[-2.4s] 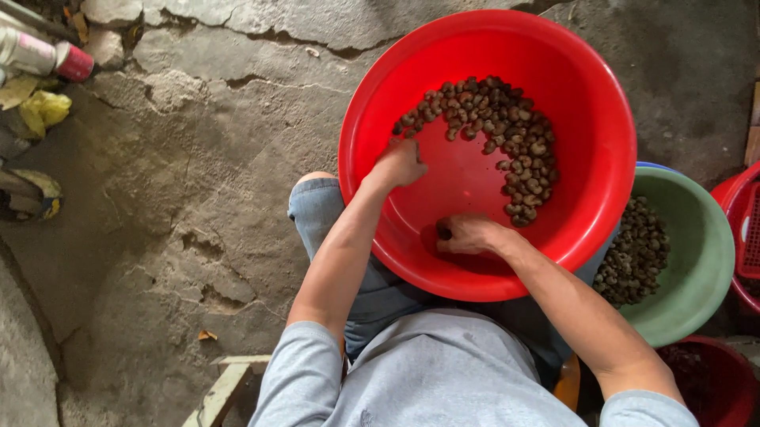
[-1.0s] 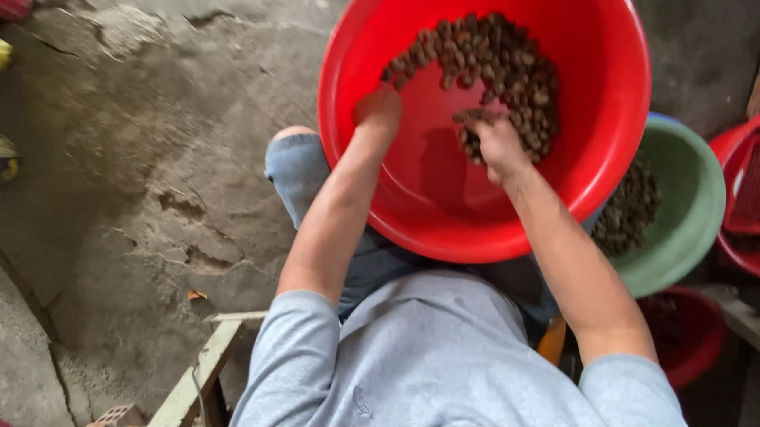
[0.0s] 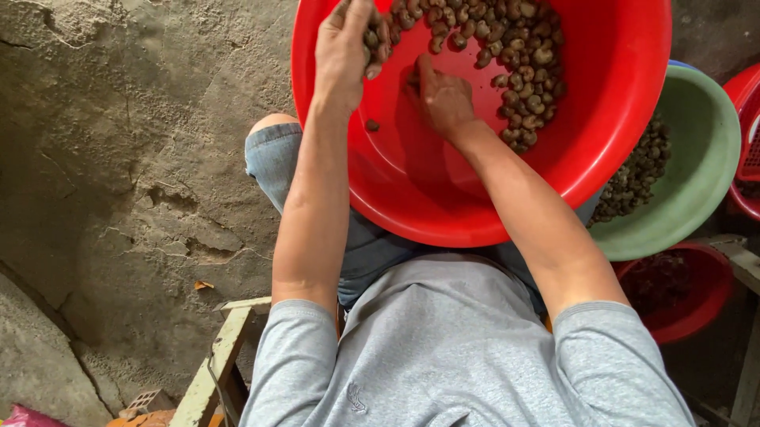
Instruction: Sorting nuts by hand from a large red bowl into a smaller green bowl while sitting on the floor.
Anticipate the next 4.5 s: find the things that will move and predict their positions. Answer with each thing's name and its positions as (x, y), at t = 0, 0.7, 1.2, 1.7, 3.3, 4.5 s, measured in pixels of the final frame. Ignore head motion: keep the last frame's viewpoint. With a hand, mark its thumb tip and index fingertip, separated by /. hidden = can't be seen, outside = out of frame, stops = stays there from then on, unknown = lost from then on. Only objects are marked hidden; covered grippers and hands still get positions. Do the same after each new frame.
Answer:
handful of cashew nuts: (414, 81) (404, 46) (433, 61) (468, 79) hidden (579, 66)
left hand: outside/(376, 20) (373, 54)/(370, 55) (383, 28)/(381, 38) outside/(404, 25) (427, 75)/(429, 67) (446, 66)/(444, 52)
right hand: (408, 87)/(419, 70) (396, 55)/(397, 42) (400, 69)/(399, 51) (479, 47)/(461, 60) unknown

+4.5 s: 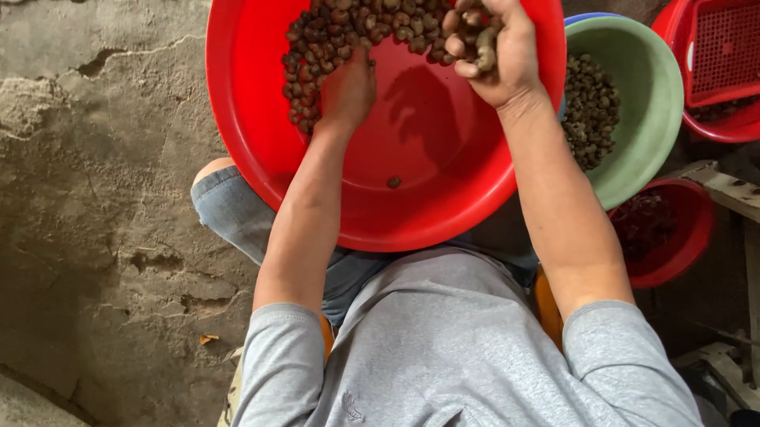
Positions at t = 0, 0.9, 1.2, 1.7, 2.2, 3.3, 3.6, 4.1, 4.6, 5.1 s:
handful of cashew nuts: (479, 40) (389, 88) (390, 83) (617, 61) (581, 137) hidden hidden hidden hidden hidden
handful of cashew nuts: hidden hidden hidden hidden hidden (398, 83) (417, 56) (399, 36) (411, 50) (411, 46)
left hand: (371, 67)/(366, 55) (363, 31)/(382, 29) (348, 31)/(369, 26) (389, 67)/(368, 25) (350, 67)/(349, 50) (374, 50)/(366, 28) (353, 17)/(366, 17) (377, 70)/(370, 61) (377, 78)/(376, 66) (385, 68)/(379, 57)
right hand: outside/(467, 10) (401, 55)/(373, 77) (398, 40)/(373, 56) (664, 24)/(627, 23) (610, 115)/(590, 115) (402, 91)/(403, 68) (409, 31)/(407, 46) (397, 42)/(402, 15) (405, 45)/(423, 19) (405, 55)/(416, 36)

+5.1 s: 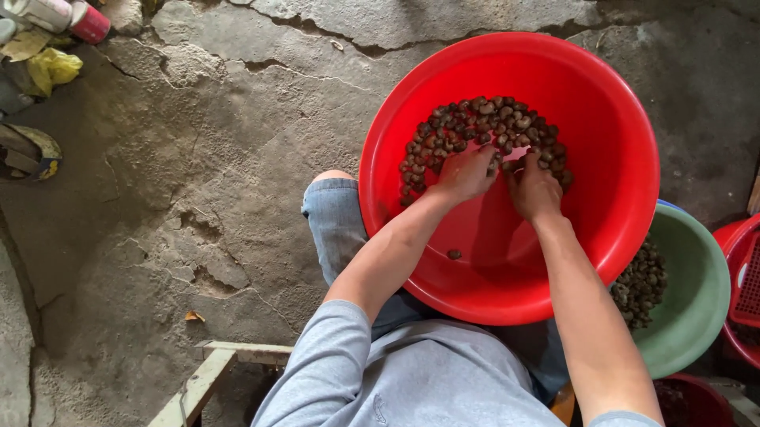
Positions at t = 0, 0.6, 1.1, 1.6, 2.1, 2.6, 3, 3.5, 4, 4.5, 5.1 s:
handful of cashew nuts: (515, 168) (560, 169) (543, 169) (512, 161) (554, 160) (544, 169) (548, 164) (517, 150) (550, 168) (545, 168) (523, 173)
left hand: (493, 173)/(490, 164) (504, 128)/(511, 136) (484, 150)/(486, 145) (484, 171)/(489, 158) (480, 185)/(471, 172) (507, 122)/(510, 128) (485, 112)/(485, 134) (489, 131)/(484, 131) (482, 155)/(496, 134) (485, 158)/(490, 141) (535, 168)/(531, 157)
right hand: (509, 172)/(521, 164) (579, 161)/(560, 154) (531, 175)/(535, 168) (506, 163)/(513, 157) (557, 156)/(558, 153) (530, 171)/(536, 169) (550, 137)/(537, 138) (517, 163)/(527, 143) (559, 145)/(546, 147) (562, 142)/(542, 152) (539, 139)/(512, 148)

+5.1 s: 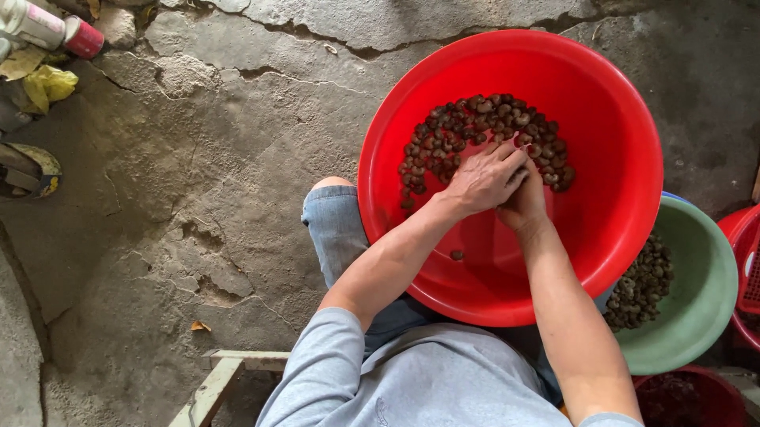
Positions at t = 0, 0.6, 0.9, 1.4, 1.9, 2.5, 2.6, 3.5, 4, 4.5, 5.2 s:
handful of cashew nuts: (513, 178) (622, 192) (716, 256) (629, 321) hidden hidden hidden hidden hidden hidden hidden
handful of cashew nuts: hidden hidden hidden hidden hidden hidden hidden (511, 186) (528, 169) (507, 173) (515, 166)
left hand: (524, 173)/(519, 162) (505, 153)/(500, 143) (495, 175)/(490, 176) (468, 218)/(472, 214) (469, 260)/(465, 261) (480, 232)/(487, 226) (482, 226)/(491, 216) (482, 149)/(481, 156) (469, 179)/(470, 171) (477, 143)/(483, 143) (483, 157)/(477, 154)
right hand: (526, 144)/(501, 154) (653, 163)/(624, 168) (759, 251)/(736, 239) (656, 313)/(643, 304) (670, 286)/(676, 281) (551, 194)/(561, 173) (543, 187)/(553, 159) (506, 189)/(515, 170) (513, 165)/(516, 168) (499, 176)/(507, 171) (517, 143)/(511, 154)

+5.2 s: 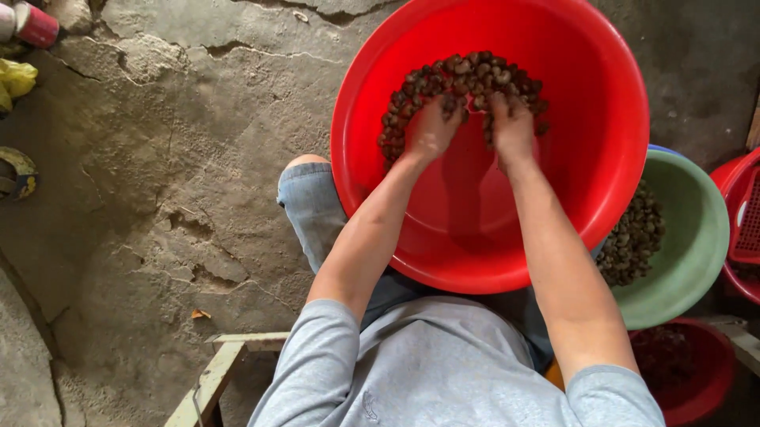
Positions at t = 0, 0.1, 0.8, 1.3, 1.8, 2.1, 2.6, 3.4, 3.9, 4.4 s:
handful of cashew nuts: (494, 119) (487, 108) (492, 122) (530, 108) (518, 119) (517, 119) (504, 115) (496, 132) (523, 134) (545, 137)
left hand: (460, 111)/(454, 108) (457, 96)/(455, 110) (454, 77)/(459, 97) (455, 84)/(456, 108) (463, 97)/(470, 108) (463, 104)/(469, 106) (468, 112)/(473, 110) (475, 120)/(477, 123) (471, 120)/(470, 115) (473, 106)/(467, 132)
right hand: (495, 93)/(490, 106) (477, 101)/(486, 104) (491, 100)/(492, 106) (522, 95)/(530, 105) (510, 118)/(525, 112) (507, 114)/(522, 111) (493, 113)/(507, 107) (488, 127)/(502, 111) (529, 110)/(515, 123) (547, 129)/(570, 117)

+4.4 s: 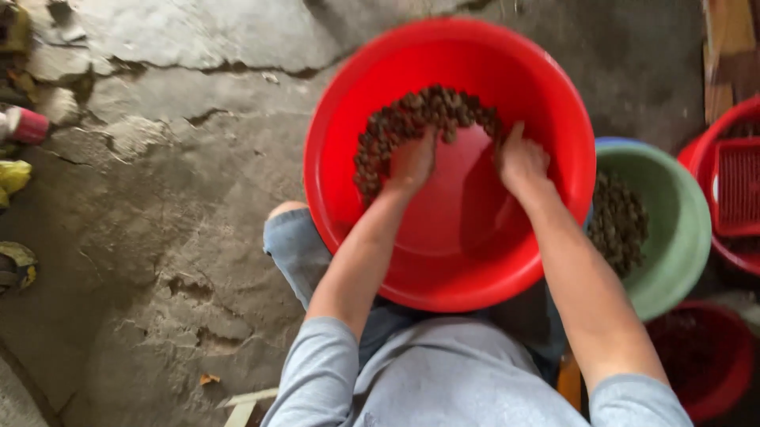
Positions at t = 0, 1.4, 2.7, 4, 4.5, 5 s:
handful of cashew nuts: (503, 148) (450, 150) (612, 263) hidden hidden hidden
left hand: (430, 131)/(432, 154) (454, 148)/(459, 136) (442, 146)/(443, 145) (379, 149)/(383, 137) (389, 142)/(383, 133) (380, 116)/(379, 131)
right hand: (502, 141)/(522, 127) (461, 122)/(454, 142) (653, 265)/(634, 266) (406, 165)/(405, 142) (402, 162)/(404, 143) (409, 151)/(410, 152)

